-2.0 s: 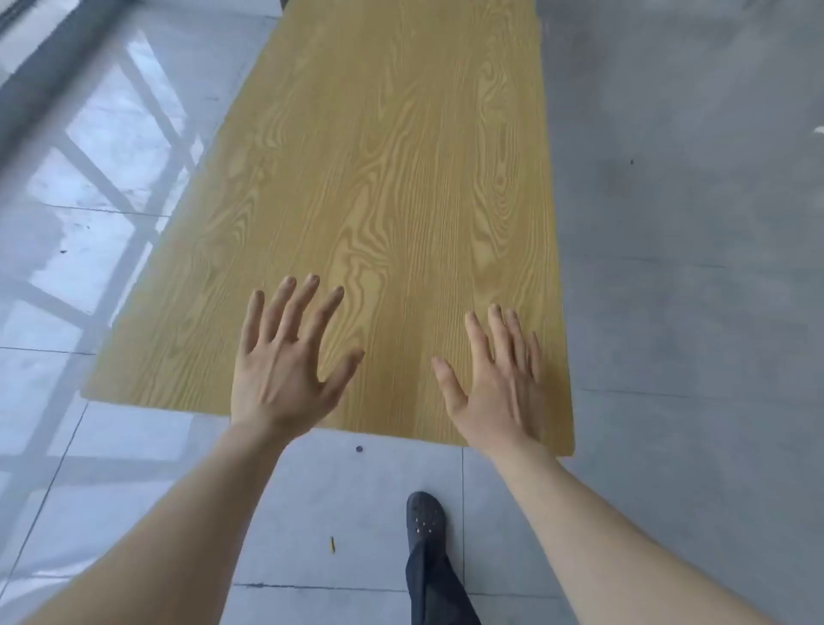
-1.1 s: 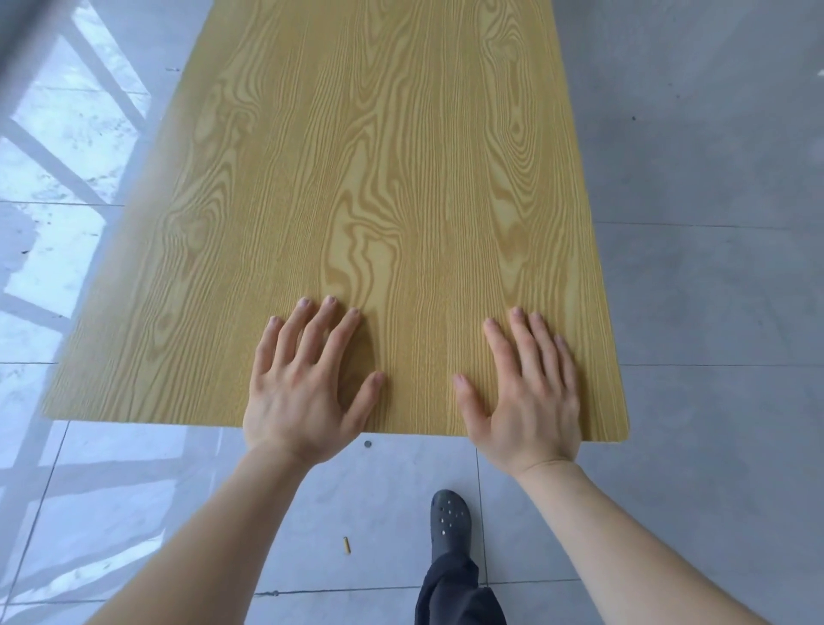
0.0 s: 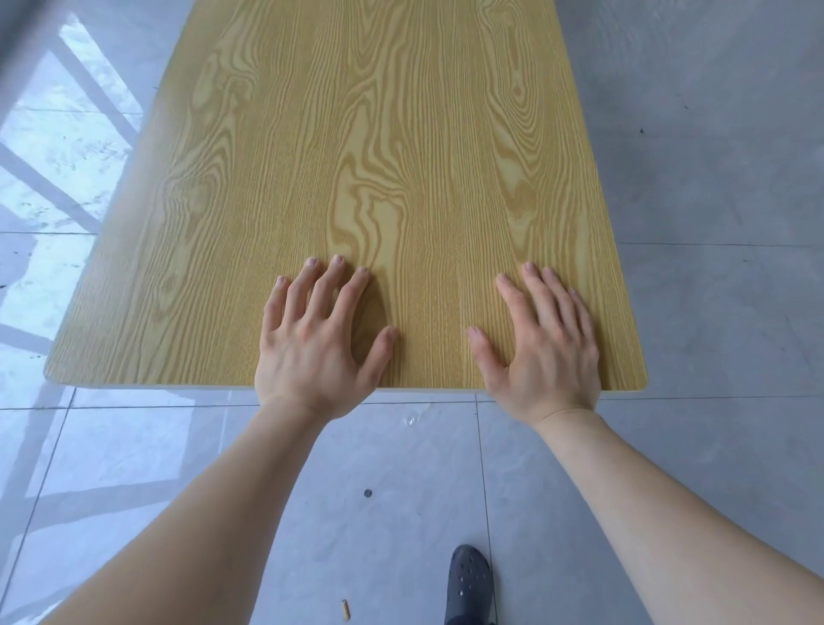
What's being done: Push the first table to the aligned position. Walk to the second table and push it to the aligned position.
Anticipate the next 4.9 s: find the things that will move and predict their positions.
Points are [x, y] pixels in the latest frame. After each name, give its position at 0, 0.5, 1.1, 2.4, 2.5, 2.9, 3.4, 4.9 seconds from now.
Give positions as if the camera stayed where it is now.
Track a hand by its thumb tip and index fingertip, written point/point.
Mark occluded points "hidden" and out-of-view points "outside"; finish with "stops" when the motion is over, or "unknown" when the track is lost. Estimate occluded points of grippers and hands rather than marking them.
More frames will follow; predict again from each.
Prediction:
light wood-grain table with black base: [371, 142] [376, 100] [384, 89] [281, 136] [281, 136] [281, 136] [281, 136] hidden
left hand: [387, 327]/[357, 273] [396, 257]/[366, 213] [394, 257]/[365, 211] [723, 62]/[652, 53] outside/[745, 5] outside outside outside
right hand: [479, 325]/[510, 276] [480, 254]/[506, 213] [480, 257]/[507, 215] [797, 100]/[778, 93] outside outside outside outside

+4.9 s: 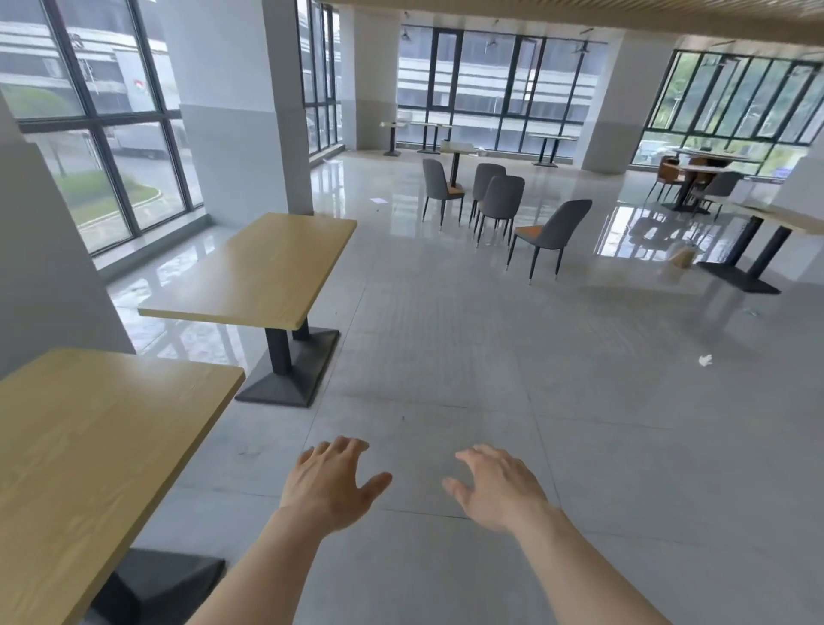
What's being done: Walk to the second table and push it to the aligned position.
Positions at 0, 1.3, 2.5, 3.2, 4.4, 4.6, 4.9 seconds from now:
light wood-grain table with black base: [261, 264] [261, 264] [261, 264] [261, 264] [281, 285] [280, 286] [276, 290]
left hand: [390, 470]/[368, 438] [401, 215]/[391, 214] [356, 177]/[348, 179] [314, 181]/[305, 187] [327, 223]/[330, 229] stops
right hand: [446, 480]/[460, 453] [418, 221]/[423, 221] [369, 177]/[370, 178] [316, 181]/[310, 184] [315, 223]/[306, 226] stops

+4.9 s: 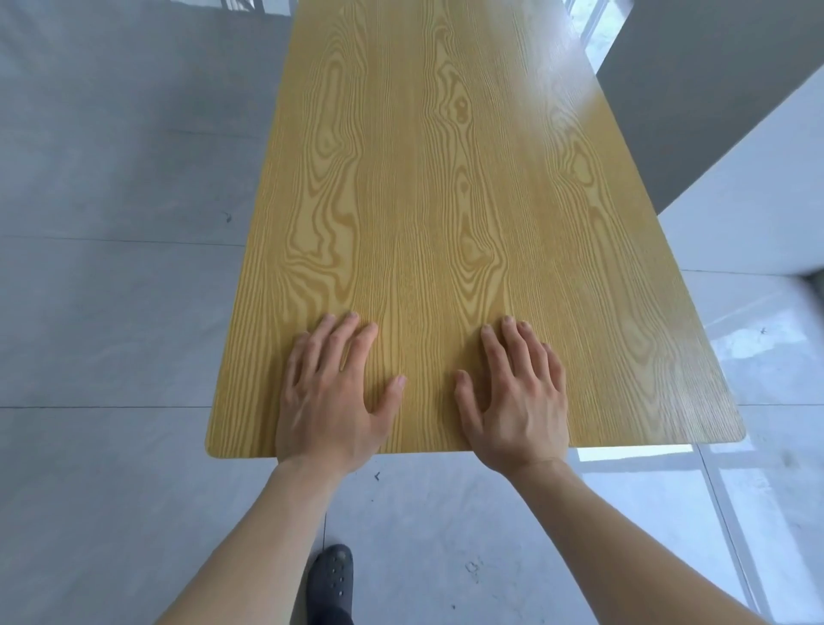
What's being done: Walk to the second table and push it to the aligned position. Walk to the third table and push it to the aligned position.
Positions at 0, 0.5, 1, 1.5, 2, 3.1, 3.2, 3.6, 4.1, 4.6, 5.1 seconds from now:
light wood-grain table with black base: [451, 187] [445, 141] [444, 122] [444, 139] [444, 142] [448, 47] stops
left hand: [398, 374]/[369, 326] [391, 268]/[367, 234] [391, 238]/[367, 205] [388, 237]/[364, 208] [389, 243]/[368, 217] outside outside outside outside outside outside
right hand: [464, 373]/[494, 331] [448, 273]/[475, 243] [442, 242]/[472, 217] [445, 244]/[473, 216] [445, 249]/[473, 227] outside outside outside outside outside outside

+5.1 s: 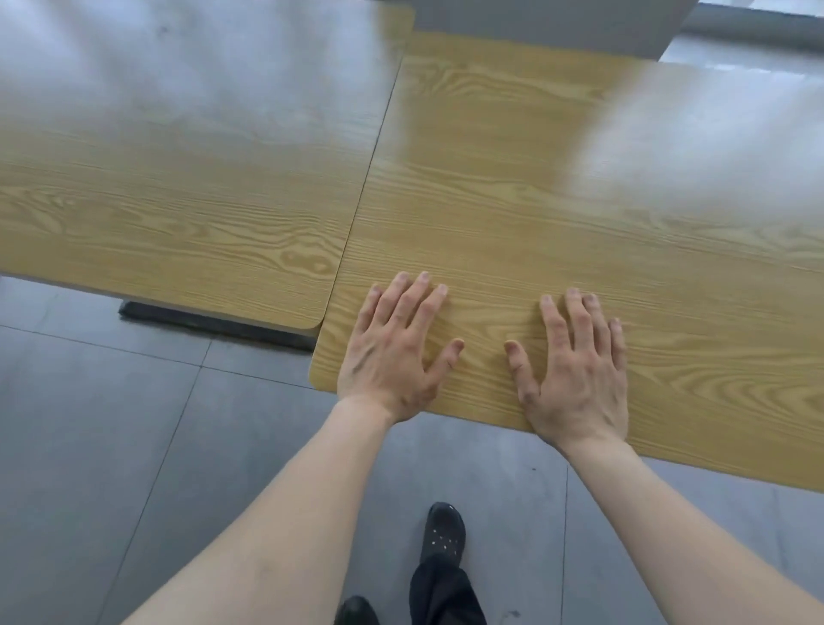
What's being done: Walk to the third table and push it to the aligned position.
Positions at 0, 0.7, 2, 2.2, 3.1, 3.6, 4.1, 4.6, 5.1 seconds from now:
light wood-grain table with black base: [618, 245] [624, 231] [654, 208] [654, 208] [593, 199] [582, 177] [591, 161] [607, 183] [626, 212]
left hand: [458, 337]/[439, 286] [467, 288]/[455, 243] [509, 13]/outside [524, 11]/outside [526, 27]/[496, 49] [516, 25]/[487, 49] [492, 17]/[484, 6] [449, 100]/[439, 75] [461, 299]/[451, 254]
right hand: [519, 341]/[553, 301] [527, 296]/[563, 260] [583, 63]/[610, 59] [583, 35]/[610, 32] [546, 24]/[570, 63] [536, 22]/[563, 59] [532, 37]/[559, 25] [498, 127]/[525, 113] [484, 282]/[516, 257]

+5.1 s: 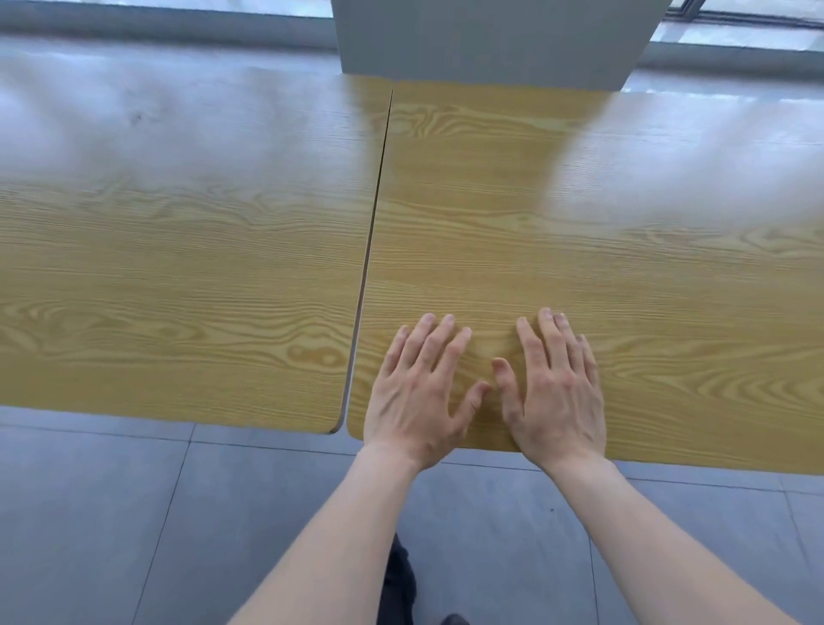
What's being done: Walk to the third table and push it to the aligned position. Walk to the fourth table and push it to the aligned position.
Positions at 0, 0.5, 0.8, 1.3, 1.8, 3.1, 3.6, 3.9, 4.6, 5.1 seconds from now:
light wood-grain table with black base: [624, 264] [622, 264] [620, 262] [706, 275] [706, 275] hidden hidden hidden hidden hidden
left hand: [481, 380]/[462, 330] [463, 373]/[452, 328] [463, 374]/[453, 329] [451, 362]/[442, 319] [457, 367]/[425, 300] unknown
right hand: [502, 359]/[527, 325] [483, 361]/[524, 322] [485, 361]/[523, 325] [491, 351]/[517, 314] [525, 386]/[553, 327] unknown

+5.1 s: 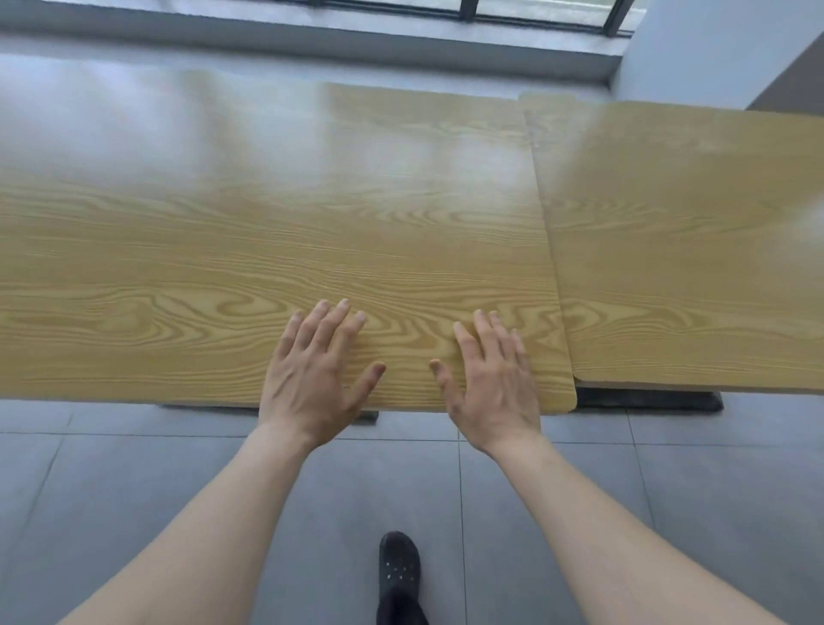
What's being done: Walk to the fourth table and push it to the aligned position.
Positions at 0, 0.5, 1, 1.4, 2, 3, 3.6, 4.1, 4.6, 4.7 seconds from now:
light wood-grain table with black base: [257, 232] [310, 234] [307, 224] [265, 252] [265, 252] [340, 266] [348, 254] [349, 249] [333, 238] [333, 238]
left hand: [379, 363]/[357, 317] [381, 352]/[361, 308] [381, 324]/[361, 284] [367, 269]/[351, 249] [335, 50]/[323, 47] [402, 75]/[376, 102] [415, 75]/[389, 102] [409, 71]/[388, 84] [414, 117]/[401, 109] [406, 152]/[393, 141]
right hand: [436, 357]/[459, 324] [448, 348]/[465, 316] [443, 323]/[460, 292] [447, 288]/[461, 265] [412, 85]/[433, 78] [421, 70]/[446, 95] [433, 75]/[457, 100] [434, 79]/[451, 99] [474, 135]/[491, 129] [472, 163]/[491, 156]

